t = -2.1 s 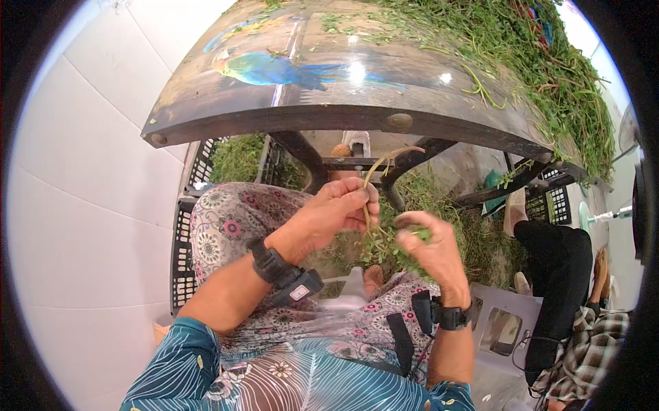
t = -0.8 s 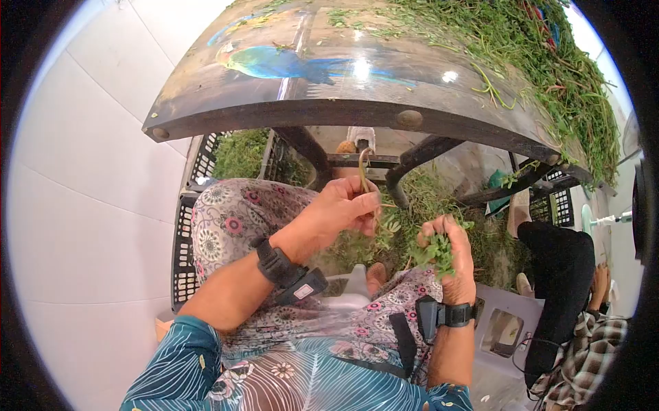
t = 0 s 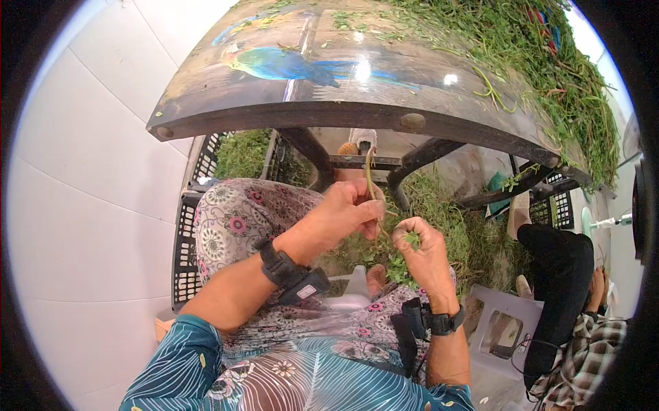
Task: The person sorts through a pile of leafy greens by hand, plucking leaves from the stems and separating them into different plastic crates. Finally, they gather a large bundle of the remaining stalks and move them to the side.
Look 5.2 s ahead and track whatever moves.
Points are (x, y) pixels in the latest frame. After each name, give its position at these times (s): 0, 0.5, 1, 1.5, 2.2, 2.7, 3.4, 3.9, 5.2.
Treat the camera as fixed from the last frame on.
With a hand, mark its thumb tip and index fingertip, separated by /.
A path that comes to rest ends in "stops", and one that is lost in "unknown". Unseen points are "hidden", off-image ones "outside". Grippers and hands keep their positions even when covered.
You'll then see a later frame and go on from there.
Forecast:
thin curved plant stem: (371, 187) (373, 192) (369, 192) (364, 187) (366, 188) (357, 181) (370, 187) (373, 186) (175, 236)
handful of plucked leaves: (410, 247) (399, 258) (398, 260) (423, 259) (399, 258) (430, 255) (398, 259) (402, 256) (456, 252)
left hand: (385, 206)/(383, 208) (384, 205)/(384, 207) (380, 195)/(378, 196) (375, 188)/(373, 188) (378, 192)/(376, 192) (369, 188)/(375, 185) (382, 199)/(385, 203) (386, 200)/(389, 204) (188, 246)/(198, 247)
right hand: (396, 238)/(398, 229) (387, 246)/(388, 231) (398, 247)/(396, 237) (431, 231)/(424, 223) (395, 234)/(394, 225) (441, 225)/(435, 231) (393, 246)/(396, 230) (408, 232)/(406, 223) (470, 229)/(457, 219)

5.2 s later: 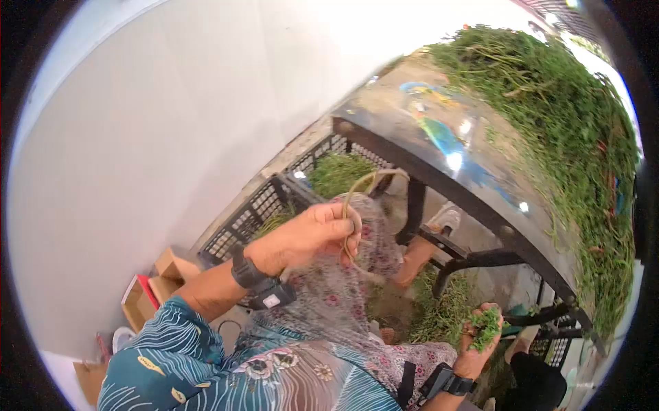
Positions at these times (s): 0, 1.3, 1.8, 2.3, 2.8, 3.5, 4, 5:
handful of plucked leaves: (484, 329) (466, 301) (443, 292) (415, 276) (299, 207) hidden hidden hidden
small forked stem scrap: (553, 233) (553, 233) (553, 233) (553, 233) (553, 233) (553, 233) (553, 233) (551, 215)
left hand: (354, 224)/(356, 229) (368, 243)/(388, 224) (427, 267)/(449, 266) (421, 259)/(427, 263) (298, 193)/(305, 192) (321, 172)/(330, 176) (395, 189)/(396, 201) (415, 169)/(423, 161)
right hand: (500, 316)/(495, 307) (481, 282)/(482, 264) (430, 261)/(438, 252) (413, 267)/(433, 233) (443, 271)/(435, 266) (459, 279)/(452, 280) (533, 275)/(527, 272) (554, 226)/(558, 215)

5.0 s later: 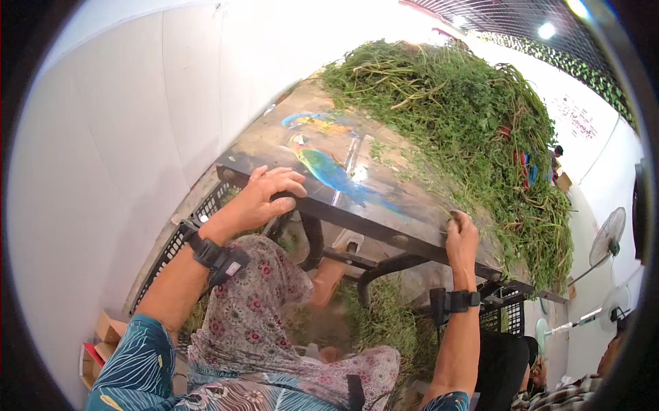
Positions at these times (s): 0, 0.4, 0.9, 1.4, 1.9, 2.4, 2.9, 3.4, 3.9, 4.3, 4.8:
small forked stem scrap: (451, 211) (409, 204) hidden hidden hidden hidden hidden hidden hidden hidden hidden
left hand: (291, 206)/(299, 197) (264, 235)/(274, 237) (244, 298)/(256, 298) (298, 200)/(307, 189) (314, 219)/(325, 201) (311, 216)/(321, 205) (311, 182)/(304, 188) (312, 170)/(311, 175) (300, 162)/(303, 167) (305, 161)/(310, 161) (345, 172)/(343, 159)
right hand: (455, 221)/(457, 210) (418, 214)/(412, 205) (329, 235)/(320, 225) (452, 255)/(453, 251) (457, 226)/(461, 222) (459, 223)/(463, 220) (464, 228)/(467, 227) (465, 232)/(462, 230) (503, 167)/(498, 170) (491, 133)/(487, 137) (475, 67)/(487, 62)

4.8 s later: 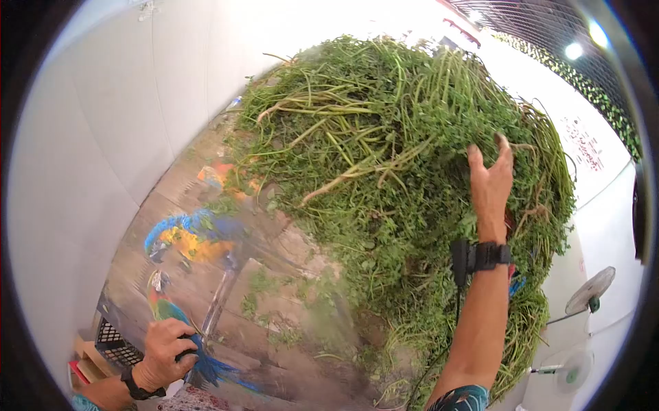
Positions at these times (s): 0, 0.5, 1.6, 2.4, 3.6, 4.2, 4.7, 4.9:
bundle of leafy stalks with branching roots: (453, 101) (450, 101) (440, 273) (418, 240) (333, 268) stops
bundle of leafy stalks with long taproot: (553, 159) (553, 159) (553, 159) (553, 159) (553, 159) (439, 201) (405, 270) (384, 279)
right hand: (474, 148)/(502, 136) (457, 161)/(463, 140) (383, 383)/(398, 358) (440, 206)/(462, 195) (458, 273)/(490, 245) (421, 249)/(432, 225) (372, 325)/(384, 303) (352, 324)/(363, 297)

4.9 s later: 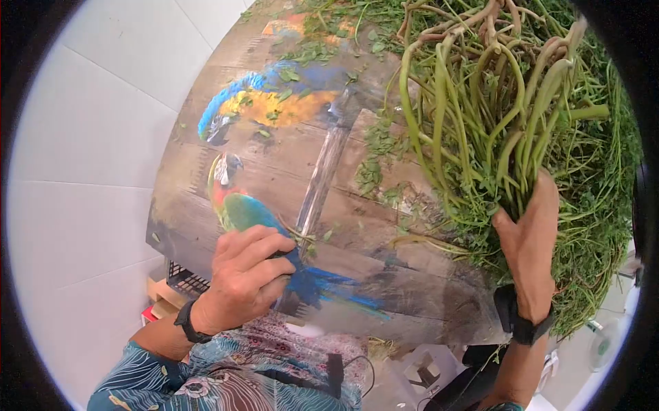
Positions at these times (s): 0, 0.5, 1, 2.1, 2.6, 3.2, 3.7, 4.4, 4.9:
bundle of leafy stalks with long taproot: (530, 149) (515, 135) hidden hidden (534, 166) (534, 166) (537, 94) (454, 205) (445, 218)
left hand: (281, 275)/(286, 268) (273, 337)/(281, 331) (284, 350)/(303, 337) (253, 343)/(247, 339) (268, 336)/(266, 333) (294, 257)/(302, 259) (300, 269)/(304, 264) (305, 281)/(307, 271) (322, 288)/(341, 292)
right hand: (506, 204)/(527, 166) (517, 149)/(543, 116) (509, 182)/(549, 141) (482, 260)/(527, 202) (514, 214)/(533, 192) (567, 222)/(582, 200) (520, 138)/(531, 116) (425, 264)/(414, 252) (414, 284)/(400, 267)

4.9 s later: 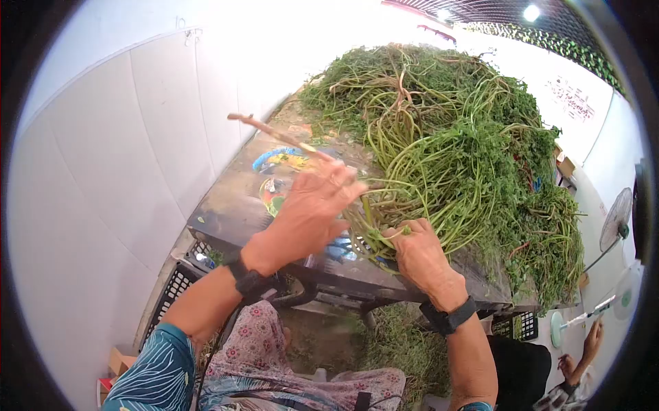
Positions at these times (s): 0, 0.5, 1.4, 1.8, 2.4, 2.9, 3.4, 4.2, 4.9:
bundle of leafy stalks with long taproot: (407, 211) (405, 229) (416, 237) (408, 235) (412, 236) (413, 238) (413, 240) (420, 242) (416, 245)
left hand: (343, 216)/(359, 188) (336, 246)/(343, 226) (366, 263)/(372, 255) (351, 223)/(349, 230) (360, 263)/(366, 249) (356, 262)/(369, 251) (362, 265)/(370, 252) (379, 299)/(392, 281) (388, 295)/(388, 284)
right hand: (403, 247)/(388, 234) (428, 259)/(429, 250) (426, 285)/(426, 271) (415, 286)/(408, 273) (392, 293)/(397, 275) (391, 294)/(397, 281) (372, 302)/(381, 281) (424, 280)/(422, 267) (414, 301)/(409, 300)

